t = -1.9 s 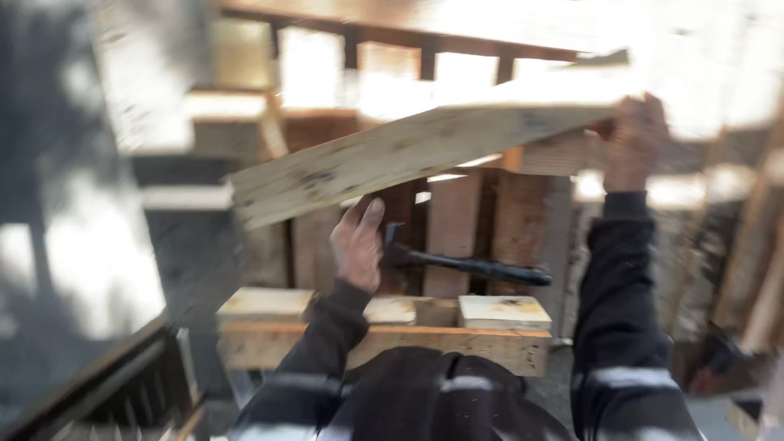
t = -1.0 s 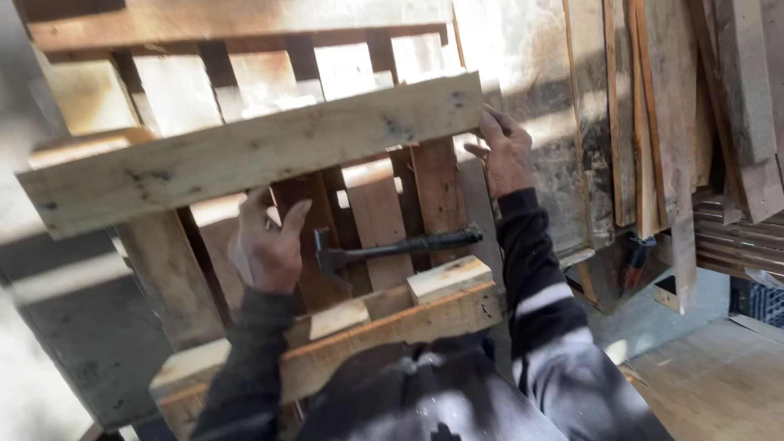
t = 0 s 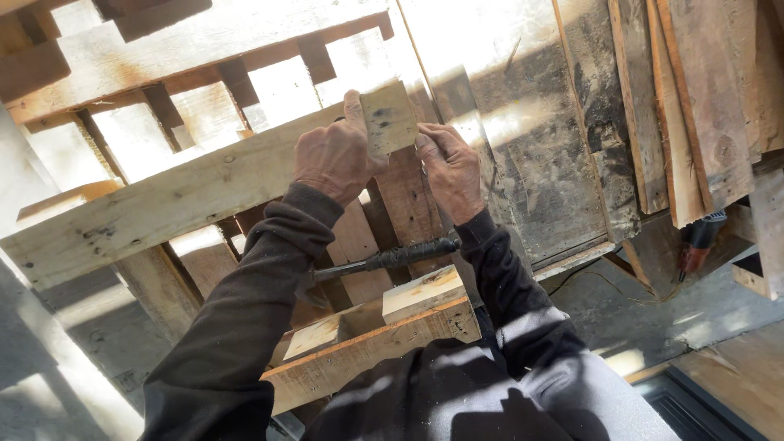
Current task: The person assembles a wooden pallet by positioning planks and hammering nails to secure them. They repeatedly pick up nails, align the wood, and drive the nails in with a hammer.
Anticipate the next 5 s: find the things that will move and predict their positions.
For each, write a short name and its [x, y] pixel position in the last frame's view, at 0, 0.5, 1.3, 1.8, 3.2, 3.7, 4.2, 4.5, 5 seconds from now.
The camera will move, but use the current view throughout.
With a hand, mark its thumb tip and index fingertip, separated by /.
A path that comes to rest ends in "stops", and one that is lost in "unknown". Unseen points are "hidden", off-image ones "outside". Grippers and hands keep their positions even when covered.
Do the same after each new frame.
long pale wooden plank: [220, 184] [222, 181] [206, 177] stops
black-handled claw hammer: [371, 263] [371, 263] [371, 263] [391, 239] [482, 199] [485, 194] [498, 179] [470, 182] [504, 168]
handful of nails: hidden hidden [354, 207] [355, 251] [441, 217] [411, 225] [366, 80] [370, 87] [375, 86]
left hand: [392, 160]/[346, 90] [392, 162]/[347, 94] [334, 176]/[361, 171] [331, 223]/[342, 208] [431, 199]/[438, 208] [409, 197]/[412, 203] [383, 77]/[384, 76] [394, 86]/[395, 85] [404, 95]/[402, 91]
right hand: [420, 136]/[416, 123] [419, 138]/[416, 126] [412, 233]/[413, 214] [412, 249]/[407, 224] [481, 247]/[485, 247] [477, 231]/[480, 230] [486, 242]/[485, 239] [468, 243]/[471, 241] [485, 241]/[483, 230]

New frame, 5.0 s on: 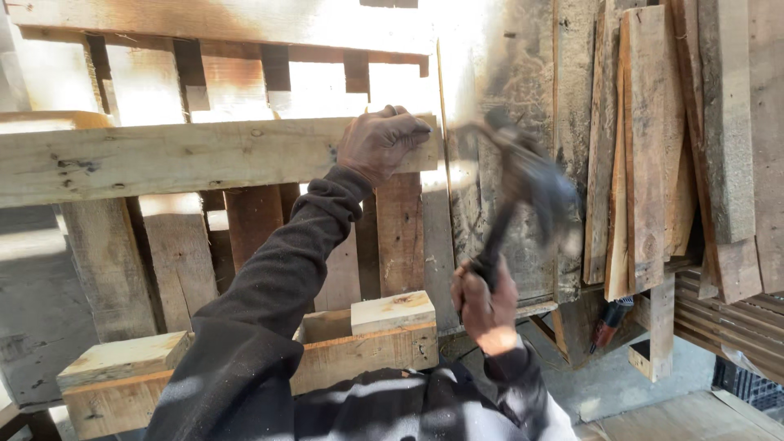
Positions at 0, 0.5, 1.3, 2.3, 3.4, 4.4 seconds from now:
black-handled claw hammer: [502, 220] [462, 199] [715, 323] [499, 176] [461, 198] [713, 314]
handful of nails: [404, 123] [351, 84] [345, 74] [350, 80] [352, 130] [300, 77]
left hand: [428, 138]/[425, 134] [350, 82]/[352, 64] [349, 73]/[348, 63] [340, 62]/[341, 66] [392, 140]/[392, 131] [303, 70]/[295, 56]
right hand: [470, 279]/[465, 269] [480, 261]/[476, 254] outside [491, 253]/[487, 254] [462, 254]/[457, 253] [751, 364]/[723, 310]

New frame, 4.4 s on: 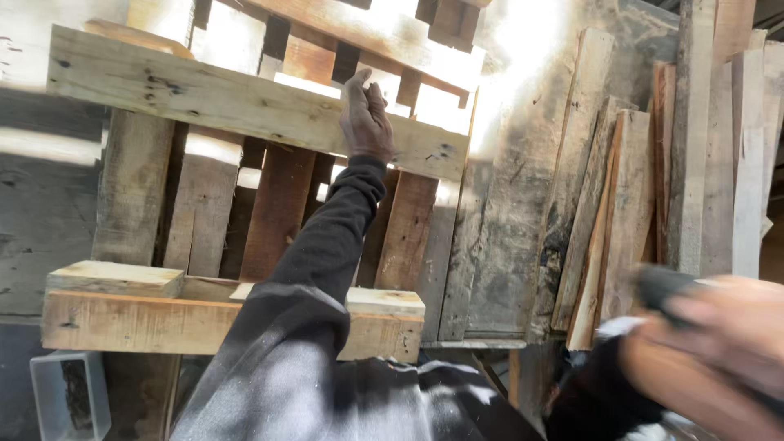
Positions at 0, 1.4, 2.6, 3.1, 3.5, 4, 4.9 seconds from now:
black-handled claw hammer: [680, 294] [463, 208] [268, 168] [230, 119] [216, 111] [210, 79] [271, 161]
handful of nails: [368, 86] hidden [127, 57] [134, 50] [99, 33] hidden hidden
left hand: [373, 81]/[369, 69] [382, 84]/[388, 75] [173, 69]/[173, 59] [181, 63]/[181, 54] [113, 32]/[90, 2] [103, 20]/[105, 15] [131, 12]/[129, 56]
right hand: [697, 357]/[681, 315] [463, 253]/[459, 251] [258, 218]/[268, 230] [224, 188]/[242, 201] [217, 169]/[248, 180] [200, 158]/[236, 160] [314, 193]/[333, 172]

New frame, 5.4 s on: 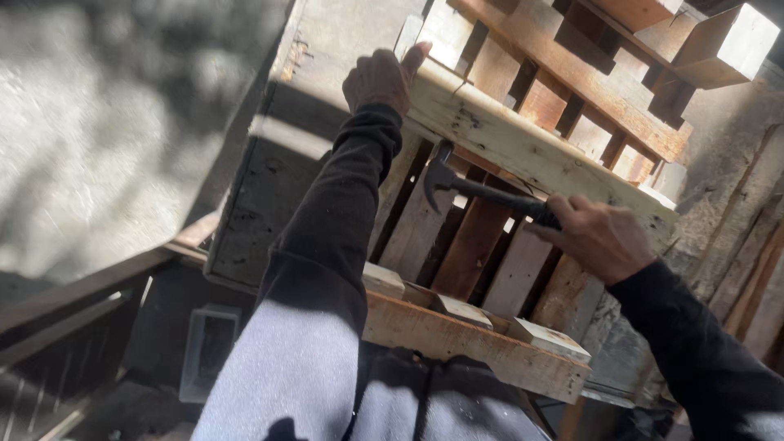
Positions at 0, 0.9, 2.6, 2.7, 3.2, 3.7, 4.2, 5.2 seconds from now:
long pale wooden plank: [529, 149] [540, 162] [538, 142] stops
black-handled claw hammer: [490, 194] [442, 238] [529, 138] [546, 134] [503, 151] [500, 150] [504, 156] [472, 181]
left hand: [426, 45]/[396, 85] [410, 40]/[390, 85] [387, 32]/[375, 42] [388, 34]/[376, 41] [392, 43]/[374, 51] [389, 42]/[372, 47] [387, 43]/[382, 57] [359, 155]/[366, 141]
right hand: [531, 235]/[556, 217] [490, 270]/[506, 248] [506, 198]/[510, 202] [550, 190]/[534, 202] [512, 205]/[505, 217] [510, 191]/[493, 207] [505, 196]/[488, 211] [464, 229]/[455, 234]

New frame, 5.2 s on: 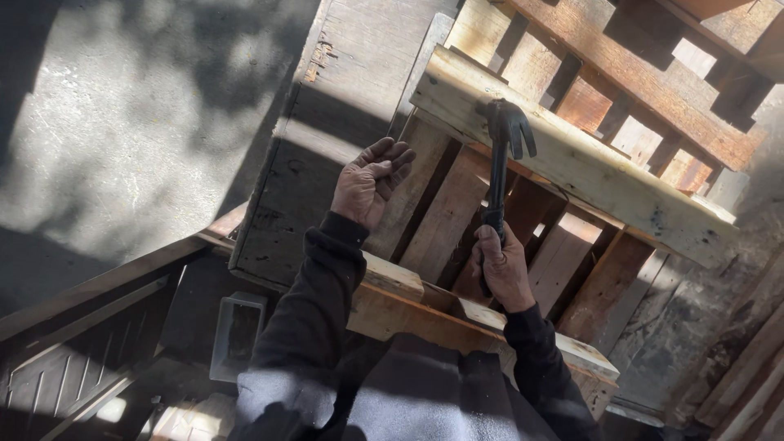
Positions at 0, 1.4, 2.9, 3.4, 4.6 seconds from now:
black-handled claw hammer: [497, 184] [513, 185] [490, 168] [660, 187] outside
handful of nails: [387, 169] [423, 176] [420, 87] [383, 54] [384, 48]
left hand: [382, 155]/[389, 141] [412, 156]/[421, 155] [443, 89]/[450, 87] [401, 35]/[410, 34] [390, 46]/[392, 37]
right hand: [486, 234]/[478, 238] [499, 247]/[487, 238] [492, 232]/[492, 245] [571, 283]/[541, 241] [752, 317]/[712, 233]

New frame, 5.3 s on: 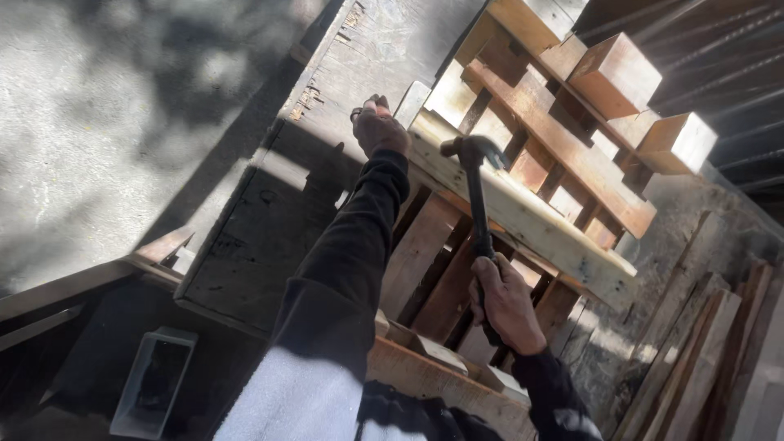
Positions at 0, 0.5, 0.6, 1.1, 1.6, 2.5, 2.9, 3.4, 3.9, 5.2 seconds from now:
black-handled claw hammer: [478, 214] [468, 215] [507, 187] [473, 216] [634, 320] [606, 313] [579, 302] [575, 297] [549, 295] [555, 286]
handful of nails: [370, 108] [355, 170] [354, 171] [355, 171] [453, 216] [525, 215] hidden hidden hidden hidden
left hand: [385, 94]/[383, 96] [356, 161]/[357, 155] [362, 162]/[361, 152] [356, 163]/[346, 144] [477, 224]/[476, 217] [538, 230]/[547, 220] [512, 165]/[506, 155] [509, 160]/[506, 151] [506, 163]/[499, 151] [534, 149]/[533, 139]
right hand: [482, 264]/[480, 276] [470, 253]/[467, 264] [507, 264]/[492, 265] [468, 268]/[458, 274] [578, 366]/[570, 350] [590, 369]/[570, 357] [573, 335]/[557, 340] [570, 335]/[560, 336] [552, 340]/[543, 352] [547, 322]/[525, 327]

